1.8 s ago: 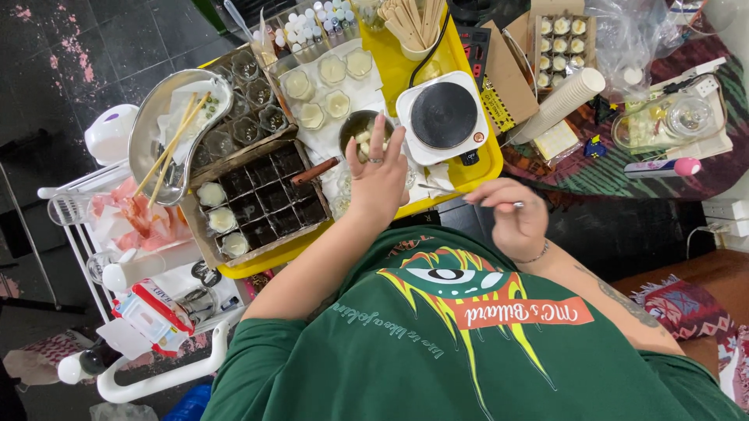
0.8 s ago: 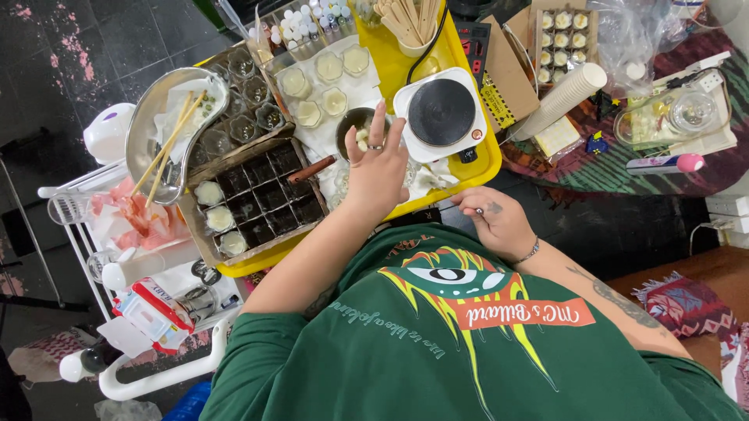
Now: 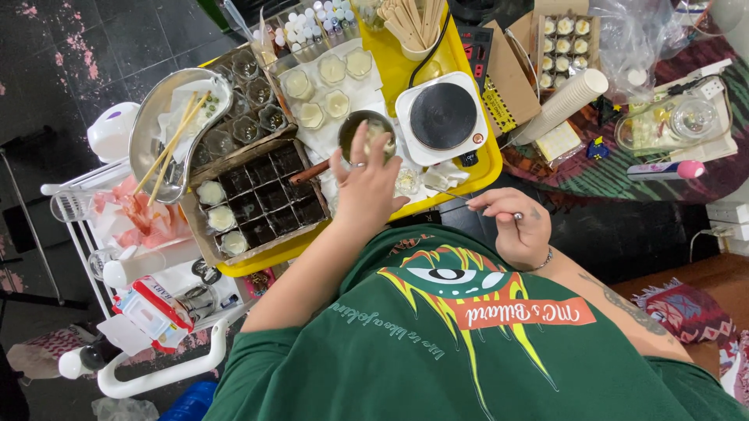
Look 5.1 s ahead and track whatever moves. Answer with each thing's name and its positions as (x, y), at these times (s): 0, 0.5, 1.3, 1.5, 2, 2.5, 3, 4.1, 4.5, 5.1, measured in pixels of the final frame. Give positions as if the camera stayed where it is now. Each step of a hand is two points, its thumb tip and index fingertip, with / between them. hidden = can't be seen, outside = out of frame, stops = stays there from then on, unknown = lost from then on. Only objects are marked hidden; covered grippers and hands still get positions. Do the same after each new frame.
hexagonal glass jar of wax: (358, 64) (358, 64) (439, 78) (474, 93) (477, 83) stops
hexagonal glass jar of wax: (331, 69) (331, 69) (331, 69) (331, 69) (331, 69) (376, 88) (425, 109) (440, 98) stops
hexagonal glass jar of wax: (298, 85) (298, 85) (298, 85) (298, 85) (298, 85) (298, 85) (298, 85) hidden hidden (418, 111)
thin metal tool: (489, 209) (444, 196) (447, 196) (445, 196) (442, 204) (439, 204) (444, 201) stops
left hand: (404, 204)/(393, 167) (340, 107)/(339, 83) (424, 108)/(440, 68) (451, 120)/(473, 84) (400, 94)/(397, 66) (344, 92)/(336, 73) (426, 130)/(424, 74) (305, 96)/(306, 89) (304, 97)/(308, 88) (406, 137)/(429, 101)
right hand: (495, 211)/(489, 208) (450, 203)/(446, 202) (462, 203)/(457, 206) (458, 203)/(454, 205) (457, 212)/(454, 214) (453, 212)/(451, 214) (457, 208)/(453, 210) (460, 209)/(455, 211) stops

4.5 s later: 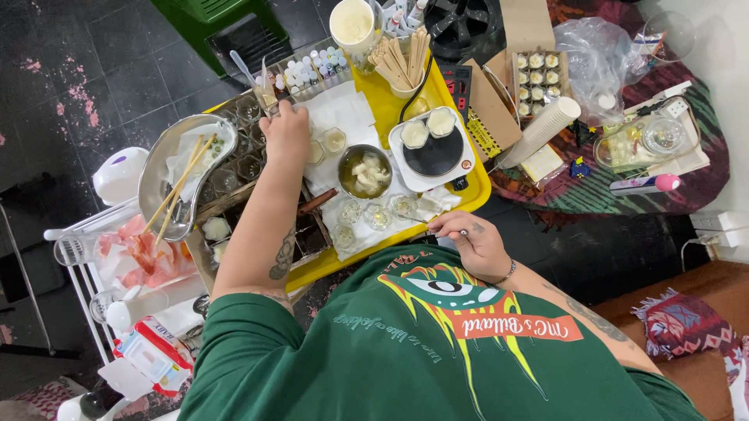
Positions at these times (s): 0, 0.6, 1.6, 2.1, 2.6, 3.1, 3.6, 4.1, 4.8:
hexagonal glass jar of wax: hidden (400, 145) (442, 142) (461, 141) stops
hexagonal glass jar of wax: (314, 152) (314, 152) (314, 152) (314, 152) (314, 152) (318, 151) (389, 155) (438, 157) (432, 155)
left hand: (296, 131)/(299, 123) (392, 167)/(411, 133) (443, 159)/(475, 123) (462, 160)/(486, 107) (305, 156)/(307, 133) (318, 167)/(307, 146) (390, 176)/(384, 141) (440, 177)/(432, 139) (433, 170)/(408, 137)

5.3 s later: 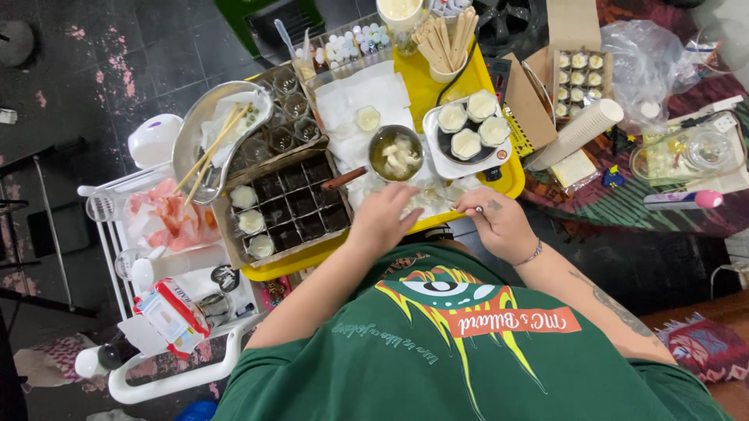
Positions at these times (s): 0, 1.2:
thin metal tool: (461, 207) (474, 195)
right hand: (467, 206)/(464, 207) (488, 195)/(484, 202)

